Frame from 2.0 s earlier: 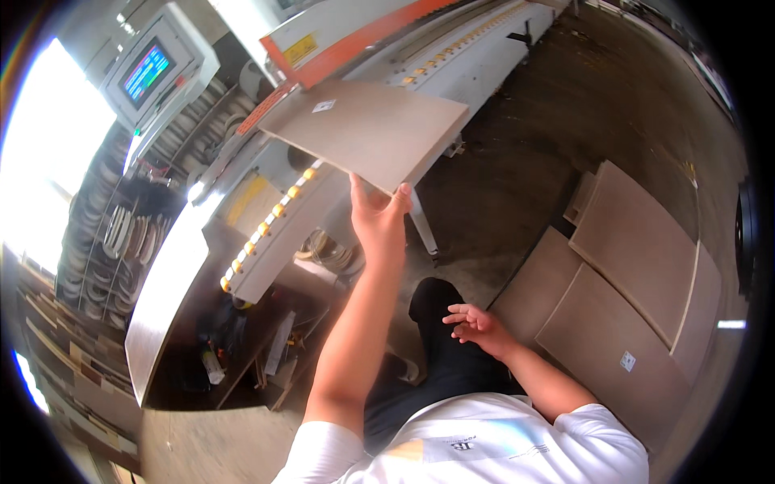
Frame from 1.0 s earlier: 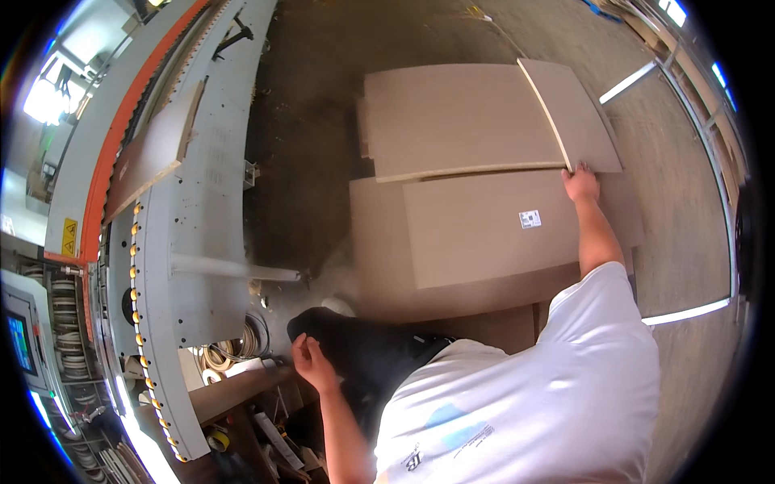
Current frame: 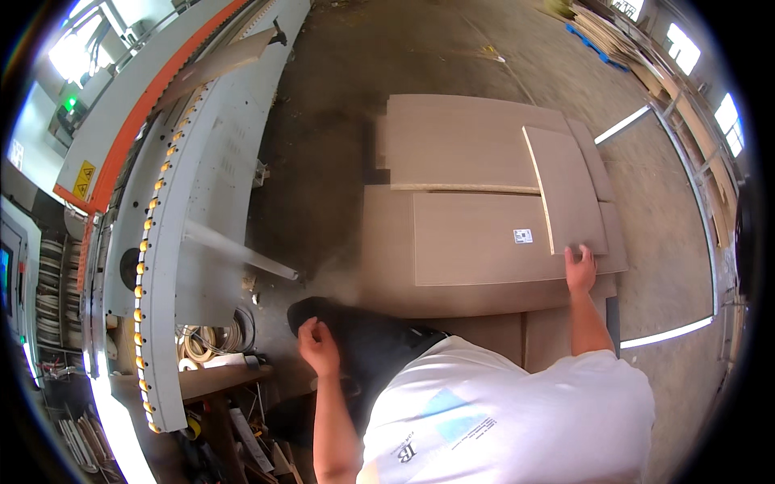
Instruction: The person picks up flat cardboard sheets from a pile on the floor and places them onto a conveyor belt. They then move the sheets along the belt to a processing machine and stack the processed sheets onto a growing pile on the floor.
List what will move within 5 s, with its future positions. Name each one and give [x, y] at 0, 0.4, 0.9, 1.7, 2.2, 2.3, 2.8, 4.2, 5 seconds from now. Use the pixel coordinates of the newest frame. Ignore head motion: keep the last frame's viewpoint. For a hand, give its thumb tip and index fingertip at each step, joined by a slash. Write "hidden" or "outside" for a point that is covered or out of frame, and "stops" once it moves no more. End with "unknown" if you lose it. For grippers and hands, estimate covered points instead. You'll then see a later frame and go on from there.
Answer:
small brown rectangular panel: [564, 189] [561, 188] [558, 185] [530, 164] [512, 164] [516, 165] [494, 159] [189, 384] [141, 413]
left hand: [322, 325]/[317, 320] [323, 330]/[319, 325] [324, 328]/[321, 323] [327, 328]/[324, 323] [325, 333]/[323, 328] [329, 332]/[327, 327] [335, 326]/[331, 320] [293, 350]/[314, 337] [213, 406]/[198, 389]
right hand: [569, 251]/[582, 248] [570, 252]/[583, 241] [582, 241]/[595, 242] [556, 221]/[571, 220] [534, 192]/[550, 190] [539, 185]/[548, 187] [526, 160]/[519, 163] [361, 443]/[306, 417] [274, 348]/[256, 336]

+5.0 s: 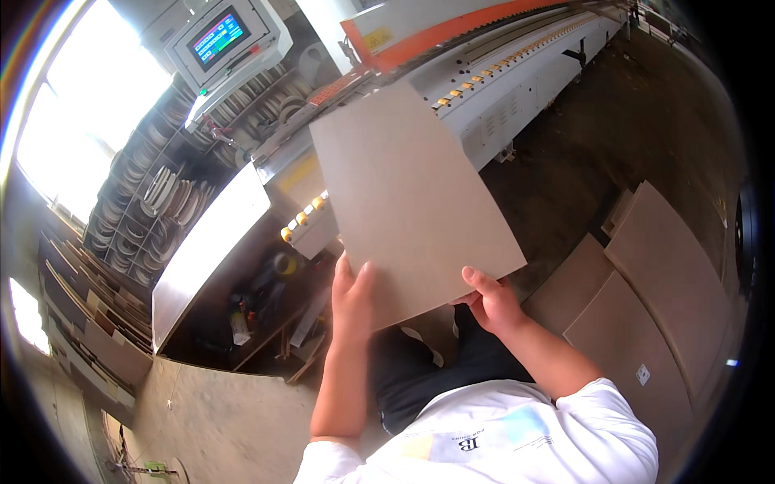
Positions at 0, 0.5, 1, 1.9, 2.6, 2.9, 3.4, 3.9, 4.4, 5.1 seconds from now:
small brown rectangular panel: [406, 206] [359, 173] [359, 146] [444, 102] [542, 42] stops
long brown panel with white label: [632, 361] [632, 361] [632, 361] [632, 361] [638, 363] [640, 362] [629, 352] [605, 335] [594, 331] [486, 221]
left hand: [369, 266]/[365, 246] [367, 271]/[350, 233] [356, 215]/[352, 179] [428, 137]/[425, 114] [551, 331]/[550, 321] [563, 334]/[565, 332] [546, 318]/[544, 321] [537, 301]/[534, 304] [538, 292]/[533, 301] [402, 214]/[404, 198]
right hand: [467, 273]/[457, 255] [411, 190]/[406, 190] [448, 281]/[443, 279] [499, 350]/[500, 337] [644, 376]/[664, 376] [632, 364]/[654, 363] [586, 341]/[606, 328] [644, 441]/[641, 450] [652, 439]/[645, 441] [634, 335]/[620, 329]

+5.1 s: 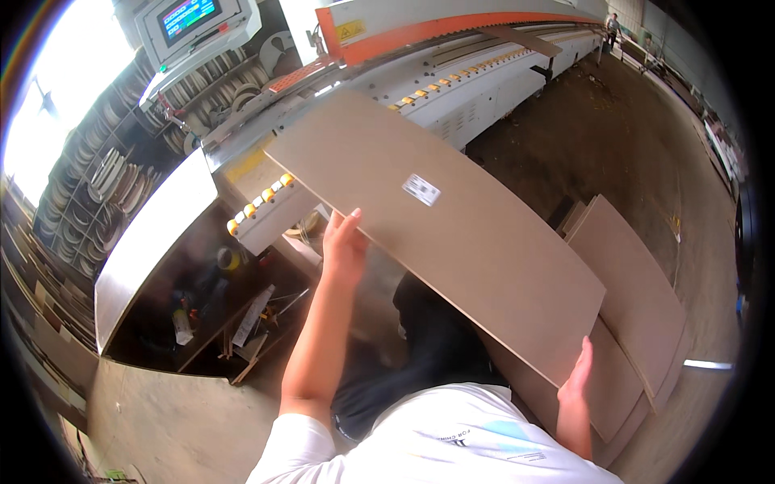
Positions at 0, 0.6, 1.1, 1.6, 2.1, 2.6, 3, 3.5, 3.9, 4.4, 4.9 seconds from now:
long brown panel with white label: [448, 224] [360, 212] [345, 184] [415, 150] [533, 49] stops
plain brown rectangular panel: [612, 381] [612, 381] [612, 381] [612, 381] [612, 381] [589, 353] [582, 349] [561, 336] [552, 339] [491, 269] [384, 188]
left hand: [359, 211]/[361, 196] [363, 236]/[327, 214] [353, 216]/[318, 198] [404, 177]/[367, 158] [452, 214]/[448, 202] [459, 321]/[465, 317] [481, 329]/[484, 318] [492, 317]/[486, 307] [497, 314]/[498, 314] [421, 273]/[424, 253] [368, 226]/[361, 204]
right hand: [591, 338]/[576, 332] [542, 333]/[529, 307] [529, 323]/[516, 296] [568, 265]/[551, 249] [532, 251]/[523, 241] [585, 355]/[610, 334] [581, 353]/[609, 334] [605, 388]/[616, 394] [609, 397]/[602, 407] [584, 342]/[570, 342] [497, 262]/[484, 252]

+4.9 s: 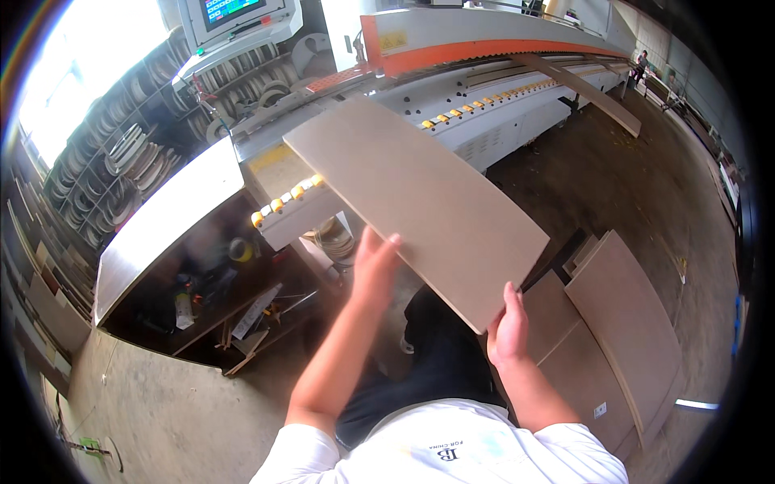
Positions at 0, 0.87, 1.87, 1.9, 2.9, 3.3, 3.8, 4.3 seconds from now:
plain brown rectangular panel: [418, 200] [385, 155] [441, 125] [445, 124] [485, 97] stops
medium brown panel with white label: [584, 387] [584, 387] [584, 387] [584, 387] [562, 358] [540, 333] [539, 342] [524, 329]
left hand: [396, 236]/[390, 213] [409, 226]/[354, 198] [478, 179]/[437, 148] [476, 179]/[438, 150] [470, 315]/[471, 306] [476, 298]/[459, 282] [486, 295]/[474, 291] [470, 295]/[477, 291]
right hand: [514, 285]/[502, 274] [434, 302]/[431, 300] [443, 344]/[446, 334] [445, 345]/[448, 335] [522, 334]/[536, 322] [523, 322]/[529, 312] [587, 421]/[580, 430] [583, 397]/[572, 398]

